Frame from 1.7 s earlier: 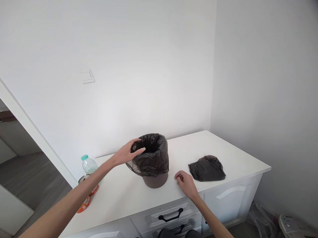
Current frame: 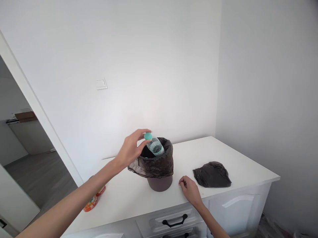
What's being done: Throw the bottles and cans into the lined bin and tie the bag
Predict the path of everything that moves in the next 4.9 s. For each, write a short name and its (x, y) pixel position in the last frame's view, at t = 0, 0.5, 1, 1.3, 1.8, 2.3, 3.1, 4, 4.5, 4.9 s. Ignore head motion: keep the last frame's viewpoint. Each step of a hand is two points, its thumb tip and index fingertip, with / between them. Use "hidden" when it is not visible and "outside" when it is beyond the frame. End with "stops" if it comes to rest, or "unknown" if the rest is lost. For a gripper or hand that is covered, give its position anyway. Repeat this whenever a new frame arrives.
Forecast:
orange soda can: (90, 203) (90, 203) (90, 203) (90, 203) (90, 203) (94, 205) (138, 140) (146, 155) hidden hidden
orange soda can: (101, 190) (101, 190) (101, 190) (101, 190) (101, 190) (113, 183) (138, 119) (153, 155) stops
left hand: (151, 140)/(151, 133) (143, 145)/(145, 145) (94, 181)/(90, 173) (100, 187)/(93, 174) (104, 182)/(105, 176) (112, 180)/(112, 173) (132, 120)/(127, 113) (131, 150)/(130, 131) (97, 235)/(103, 236) unknown
right hand: (182, 182)/(181, 185) (183, 181)/(181, 185) (181, 186)/(180, 189) (180, 187)/(180, 190) (180, 185)/(181, 189) (181, 184)/(181, 188) (183, 182)/(181, 187) (182, 183)/(181, 187) (177, 182)/(176, 182) (172, 149)/(170, 156)

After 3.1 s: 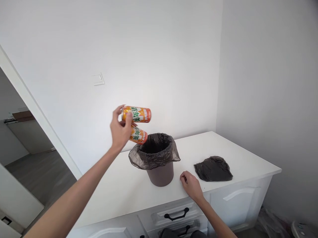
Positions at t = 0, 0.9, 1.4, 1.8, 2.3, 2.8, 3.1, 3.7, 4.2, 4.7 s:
orange soda can: (138, 136) (146, 151) hidden hidden hidden hidden hidden hidden hidden hidden
orange soda can: (137, 114) (153, 151) (153, 151) (153, 151) (153, 151) (153, 151) (153, 151) hidden hidden hidden
small purple waste bin: (159, 164) (159, 164) (159, 164) (159, 164) (159, 164) (145, 186) (143, 188) (134, 190) (139, 187) (137, 189)
translucent black bin bag: (155, 151) (155, 151) (155, 151) (155, 151) (147, 162) (141, 169) (139, 168) (136, 158) (140, 165) (139, 158)
left hand: (130, 115)/(125, 107) (131, 145)/(128, 126) (99, 231)/(104, 232) unknown
right hand: (183, 177)/(182, 182) (182, 178)/(182, 182) (178, 178)/(176, 178) (172, 144)/(170, 152) (156, 159)/(160, 157) (155, 153)/(159, 149) (152, 147)/(159, 137) (175, 143)/(181, 135) (171, 181)/(171, 174) (153, 139)/(151, 142)

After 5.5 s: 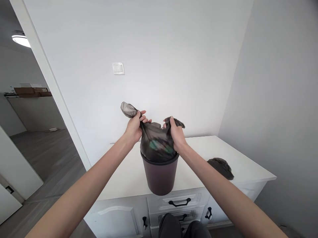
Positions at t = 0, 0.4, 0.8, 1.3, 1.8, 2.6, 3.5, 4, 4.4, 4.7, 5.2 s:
small purple waste bin: (160, 169) (158, 169) (159, 154) (159, 151) stops
translucent black bin bag: (158, 141) (155, 149) (158, 138) (157, 123) (128, 135) (127, 171) (124, 186) (133, 182) (139, 184) (142, 186) (149, 180)
left hand: (140, 109)/(143, 111) (146, 140)/(148, 142) (151, 126)/(151, 129) (139, 95)/(140, 97) (102, 71)/(96, 76) (130, 143)/(130, 145) (130, 162)/(138, 149) (134, 170)/(114, 150) (133, 169)/(131, 164) (139, 169)/(141, 173) (142, 166)/(142, 170)
right hand: (172, 115)/(166, 123) (164, 131)/(162, 143) (164, 119)/(162, 128) (174, 88)/(170, 96) (142, 58)/(142, 74) (120, 148)/(123, 158) unknown

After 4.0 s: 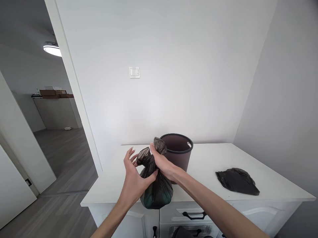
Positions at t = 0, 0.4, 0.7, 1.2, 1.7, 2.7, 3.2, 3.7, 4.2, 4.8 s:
translucent black bin bag: (156, 184) (162, 187) (169, 189) (173, 184) (172, 188) (171, 192) (175, 207) (236, 154) (223, 151) (224, 152)
left hand: (156, 171)/(135, 149) (154, 171)/(151, 165) (161, 171)/(163, 175) (163, 168)/(164, 173) (165, 152)/(172, 160) (157, 161)/(157, 167) (156, 164)/(159, 163) (158, 174)/(157, 178) (158, 176)/(156, 183) (158, 178)/(156, 183)

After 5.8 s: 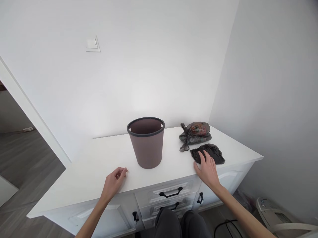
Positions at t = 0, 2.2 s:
left hand: (127, 169)/(127, 174) (138, 190)/(136, 176)

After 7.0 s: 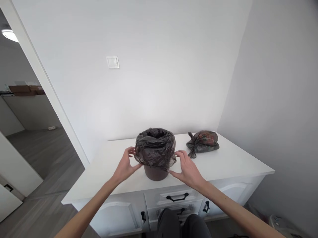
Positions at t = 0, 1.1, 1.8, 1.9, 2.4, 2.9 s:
small purple waste bin: (156, 159) (156, 159) (153, 154) (156, 158) (230, 159) (230, 150)
translucent black bin bag: (156, 148) (154, 147) (152, 153) (154, 155) (231, 156) (230, 147)
left hand: (143, 163)/(137, 150) (133, 178)/(131, 178) (134, 177)/(132, 179) (134, 177)/(132, 179) (137, 174)/(134, 177) (137, 174)/(134, 178)
right hand: (171, 169)/(173, 155) (164, 166)/(168, 168) (157, 153)/(159, 151) (160, 155)/(164, 155) (243, 156)/(241, 156) (233, 142)/(234, 140)

